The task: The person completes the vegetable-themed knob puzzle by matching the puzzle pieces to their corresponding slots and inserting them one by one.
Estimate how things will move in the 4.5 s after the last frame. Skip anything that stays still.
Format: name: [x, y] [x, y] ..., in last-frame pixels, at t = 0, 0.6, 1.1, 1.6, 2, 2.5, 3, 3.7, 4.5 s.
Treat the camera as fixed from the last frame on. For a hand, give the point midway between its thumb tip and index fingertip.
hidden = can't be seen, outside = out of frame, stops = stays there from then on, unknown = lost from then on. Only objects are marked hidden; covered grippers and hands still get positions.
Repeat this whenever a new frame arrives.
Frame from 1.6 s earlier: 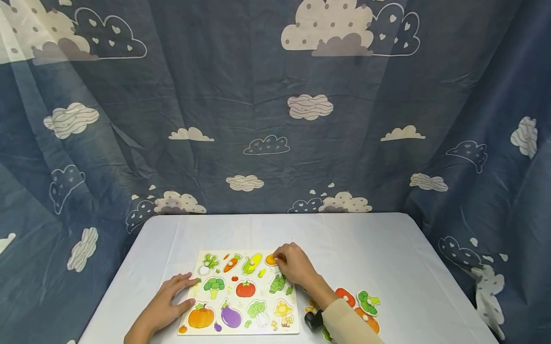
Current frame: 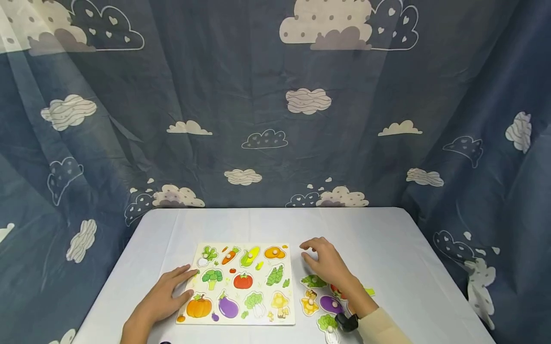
green broccoli puzzle piece: [368, 291] [368, 291] [368, 291] [368, 291] [368, 291] [368, 291] [368, 291] [370, 295] [354, 280]
right hand: [309, 250] [328, 264] [337, 291] [331, 321] [331, 329] [334, 318] [367, 297] [377, 298] [358, 281]

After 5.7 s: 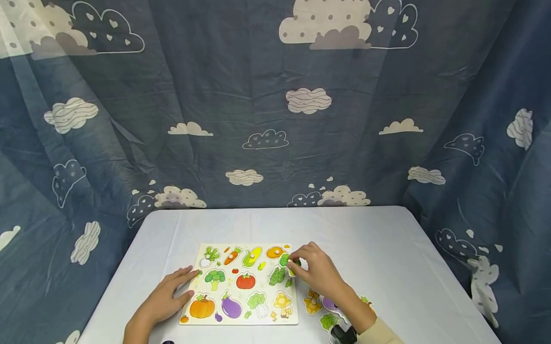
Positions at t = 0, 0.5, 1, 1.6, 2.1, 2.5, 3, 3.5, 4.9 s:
green broccoli puzzle piece: [288, 263] [266, 261] [244, 261] [225, 270] [216, 277] stops
right hand: [296, 261] [272, 259] [252, 260] [232, 268] [224, 273] [221, 275] [220, 274] [227, 271] [320, 267]

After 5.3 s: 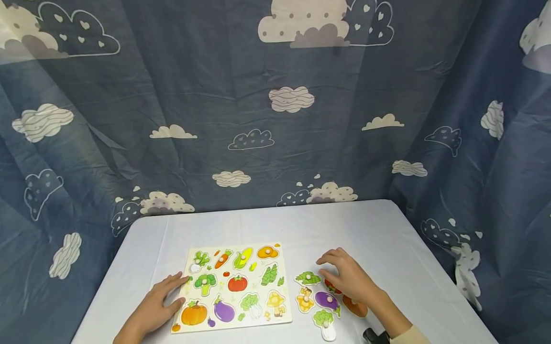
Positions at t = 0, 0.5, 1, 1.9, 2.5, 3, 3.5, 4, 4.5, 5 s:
red tomato puzzle piece: [333, 285] [333, 285] [333, 285] [335, 281] [336, 276] [327, 270] [306, 265] [282, 266] [263, 268] [248, 273]
right hand: [325, 268] [330, 276] [332, 282] [340, 283] [339, 275] [330, 268] [310, 262] [287, 263] [268, 265] [255, 270]

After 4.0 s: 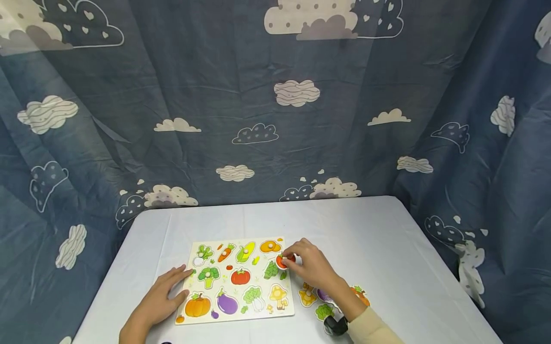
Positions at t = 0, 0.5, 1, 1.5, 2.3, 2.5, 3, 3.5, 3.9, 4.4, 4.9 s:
red tomato puzzle piece: [285, 261] [266, 263] [251, 268] [240, 275] stops
right hand: [290, 258] [271, 259] [258, 265] [248, 272] [246, 274] [246, 274] [246, 271] [264, 260] [287, 253] [307, 258] [315, 263]

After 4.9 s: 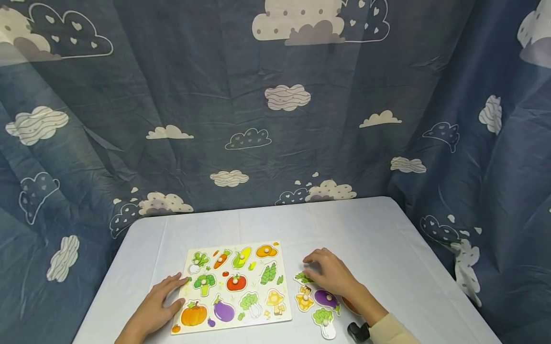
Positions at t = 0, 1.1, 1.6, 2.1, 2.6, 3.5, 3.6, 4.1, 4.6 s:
green pea pod puzzle piece: [307, 278] [305, 276] [306, 265] [297, 259] [283, 258] [268, 271] stops
right hand: [311, 266] [313, 272] [313, 263] [305, 258] [291, 256] [277, 269] stops

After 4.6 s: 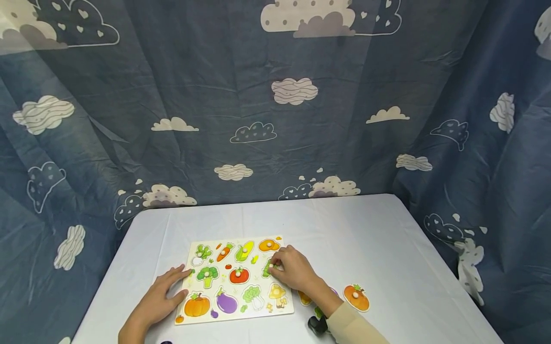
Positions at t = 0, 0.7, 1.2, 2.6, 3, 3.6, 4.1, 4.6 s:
orange pumpkin puzzle piece: [356, 297] [356, 297] [356, 297] [356, 297] [356, 297] [357, 298] [351, 290] [324, 277]
right hand: [277, 266] [288, 262] [310, 262] [352, 290] [354, 294] [360, 296] [355, 287] [328, 276]

